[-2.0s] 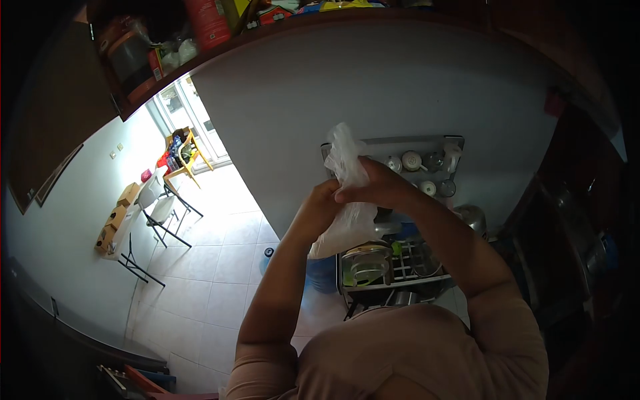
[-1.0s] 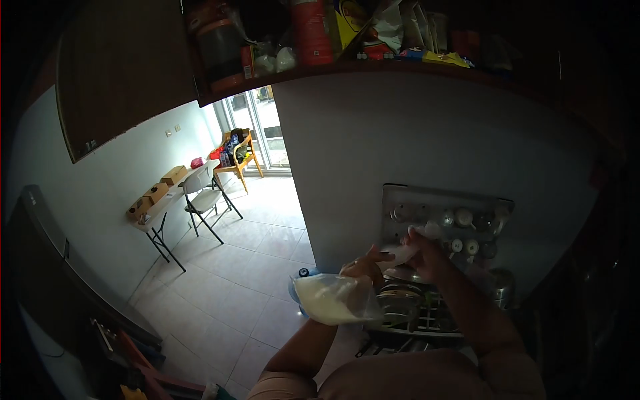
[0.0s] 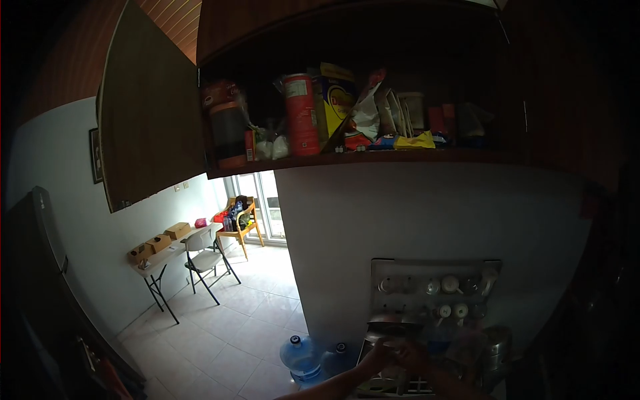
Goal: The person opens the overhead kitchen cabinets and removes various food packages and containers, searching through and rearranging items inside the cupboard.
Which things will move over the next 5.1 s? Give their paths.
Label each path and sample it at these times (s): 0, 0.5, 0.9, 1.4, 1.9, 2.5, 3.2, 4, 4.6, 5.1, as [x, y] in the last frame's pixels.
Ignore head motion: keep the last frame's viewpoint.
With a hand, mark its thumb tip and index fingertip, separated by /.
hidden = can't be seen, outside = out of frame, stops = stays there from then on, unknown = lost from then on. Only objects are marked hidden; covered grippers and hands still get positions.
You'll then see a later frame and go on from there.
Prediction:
clear plastic bag of white powder: [395, 358] [395, 353] [391, 362] [391, 352] [465, 218] [475, 120] [480, 119] [489, 111] stops
left hand: [392, 360]/[398, 345] [393, 350]/[392, 332] [391, 348]/[393, 344] [389, 334]/[393, 329] [422, 198]/[412, 174] [480, 145]/[477, 142] [476, 143]/[477, 137] [382, 117]/[386, 102] [383, 119]/[380, 107] [381, 115]/[367, 104]
right hand: [391, 360]/[390, 352] [395, 349]/[397, 343] [391, 354]/[387, 342] [385, 361]/[383, 352] [467, 227]/[458, 218] [489, 121]/[488, 110] [480, 133]/[477, 129] [411, 149]/[415, 144] [401, 122]/[411, 107] [391, 111]/[406, 97]

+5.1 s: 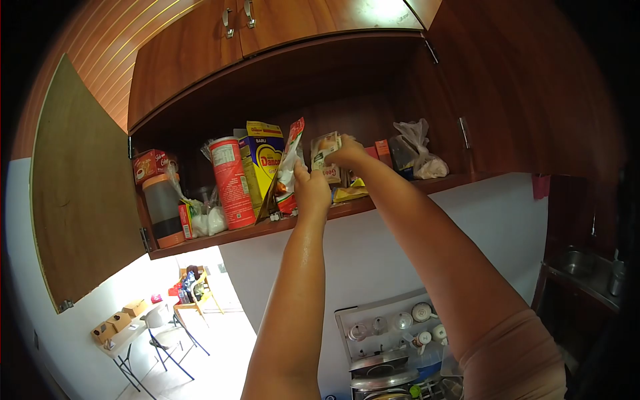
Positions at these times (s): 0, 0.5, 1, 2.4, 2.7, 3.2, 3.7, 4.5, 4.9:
bundle of beige coffee sachets: [326, 155] [370, 133] [400, 153] [405, 164] stops
blue spaghetti packet: hidden hidden hidden hidden hidden hidden hidden [353, 154] [356, 141]
white and red pouch: [290, 163] [291, 162] [293, 161] [307, 166] stops
yellow and blue snack packet: [349, 191] [349, 191] [349, 191] [349, 191] [349, 191] [349, 191] [360, 185] stops
right hand: [323, 163]/[336, 144] [372, 126]/[373, 123] [399, 158]/[411, 132] [398, 141]/[389, 137] [375, 174]/[375, 172] [362, 183]/[371, 178] [358, 185]/[367, 176] [363, 143]/[356, 131] [361, 123]/[360, 116]

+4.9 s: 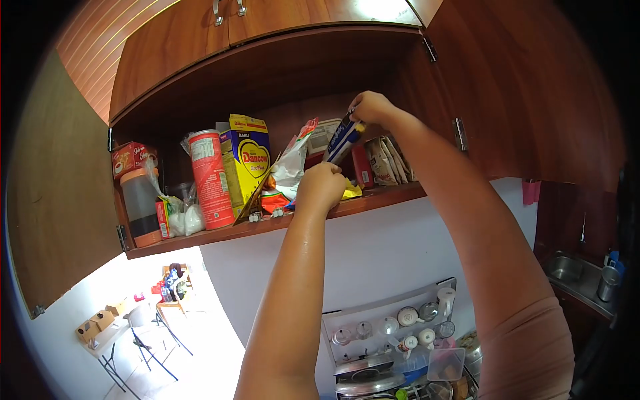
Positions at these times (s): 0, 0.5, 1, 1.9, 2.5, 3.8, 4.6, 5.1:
blue spaghetti packet: [345, 138] [368, 129] [387, 107] [384, 355] [368, 365] [290, 378] [286, 384] [286, 386]
yellow and blue snack packet: [349, 190] [348, 189] [331, 191] stops
left hand: [334, 177]/[335, 171] [349, 180]/[343, 178] [333, 160]/[332, 153] [398, 369]/[391, 350] [382, 380]/[369, 365] [306, 397]/[296, 382] outside/[288, 388] outside/[288, 391]
right hand: [351, 120]/[350, 112] [363, 73]/[364, 73] [378, 32]/[385, 36] [400, 263]/[384, 253] [387, 331]/[386, 321] [360, 176]/[352, 161] [354, 171]/[351, 157] [361, 164]/[361, 153]

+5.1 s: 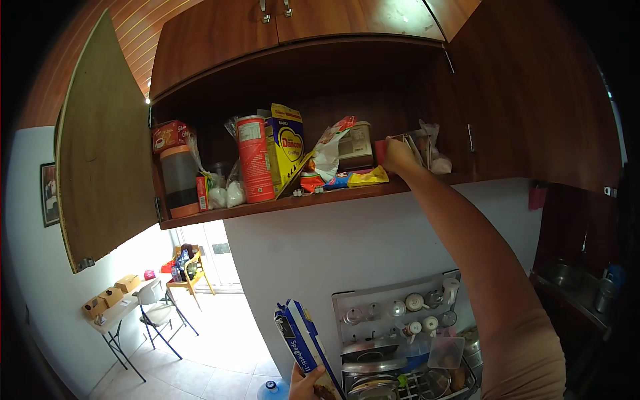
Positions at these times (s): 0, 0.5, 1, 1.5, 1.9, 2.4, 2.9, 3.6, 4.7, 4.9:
blue spaghetti packet: [309, 350] [306, 354] [322, 338] [415, 322] [423, 337] [441, 364] [464, 383] [561, 386] hidden hidden
left hand: [321, 366]/[309, 356] [319, 367]/[308, 357] [336, 352]/[322, 342] [423, 355]/[396, 330] [425, 342]/[425, 338] [436, 344]/[454, 367] [467, 362]/[475, 377] unknown
right hand: [386, 157]/[386, 147] [383, 158]/[383, 142] [377, 295]/[367, 270] [469, 327]/[465, 269] [537, 291]/[505, 272] [525, 332]/[500, 320] [542, 369]/[531, 358] unknown

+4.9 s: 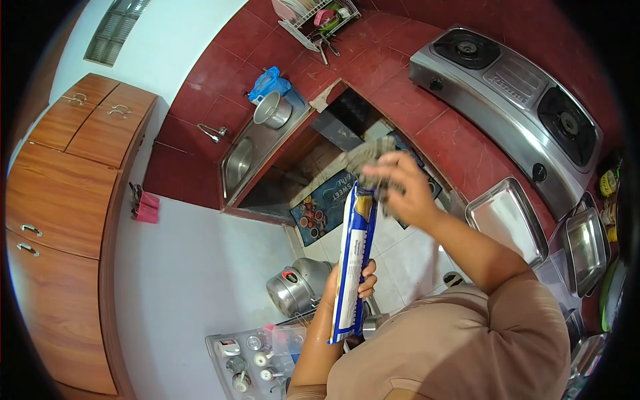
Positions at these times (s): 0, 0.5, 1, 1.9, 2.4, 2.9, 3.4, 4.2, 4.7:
blue spaghetti packet: [353, 262] [359, 265] [346, 256] [330, 306] [338, 294] [367, 267] [350, 263] outside outside
checked dish cloth: [370, 162] [391, 146] [465, 142] [451, 146] [463, 153] stops
left hand: [349, 255]/[367, 259] [352, 254]/[370, 260] [343, 255]/[322, 233] [320, 307]/[300, 290] [328, 292]/[310, 273] [357, 262]/[337, 238] [347, 262]/[316, 249] outside outside
right hand: [390, 193]/[367, 179] [408, 151]/[391, 141] [436, 144]/[427, 131] [456, 157]/[446, 147] [460, 155]/[458, 155] [456, 174]/[456, 171] [381, 200]/[371, 188] [282, 393]/[284, 393] outside

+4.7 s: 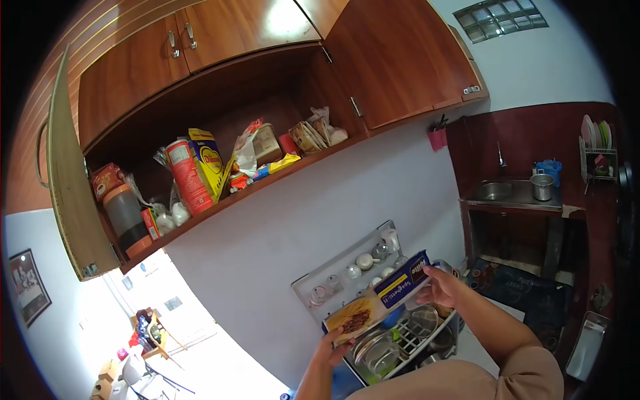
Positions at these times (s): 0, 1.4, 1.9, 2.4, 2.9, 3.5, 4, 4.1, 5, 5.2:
blue spaghetti packet: [378, 299] [335, 129] [325, 119] [327, 131] [319, 136] [348, 136] stops
cream plastic tub: [265, 144] [265, 144] [265, 144] [265, 144] [265, 144] [265, 144] [263, 154] [262, 156] [280, 104] [306, 121]
left hand: [338, 328]/[347, 323] [346, 132]/[335, 131] [339, 125]/[334, 129] [342, 131]/[331, 136] [338, 142]/[325, 143] [242, 153]/[241, 140] [229, 155]/[222, 140] [228, 157]/[222, 143] [233, 156]/[224, 145] [243, 155]/[237, 142]
right hand: [427, 266]/[416, 274] [354, 119]/[357, 113] [343, 116]/[343, 109] [345, 116]/[345, 108] [336, 127]/[332, 117] [351, 140]/[339, 122] [276, 134]/[269, 130] [275, 135]/[268, 131] [305, 91]/[302, 83] [347, 108]/[340, 96]

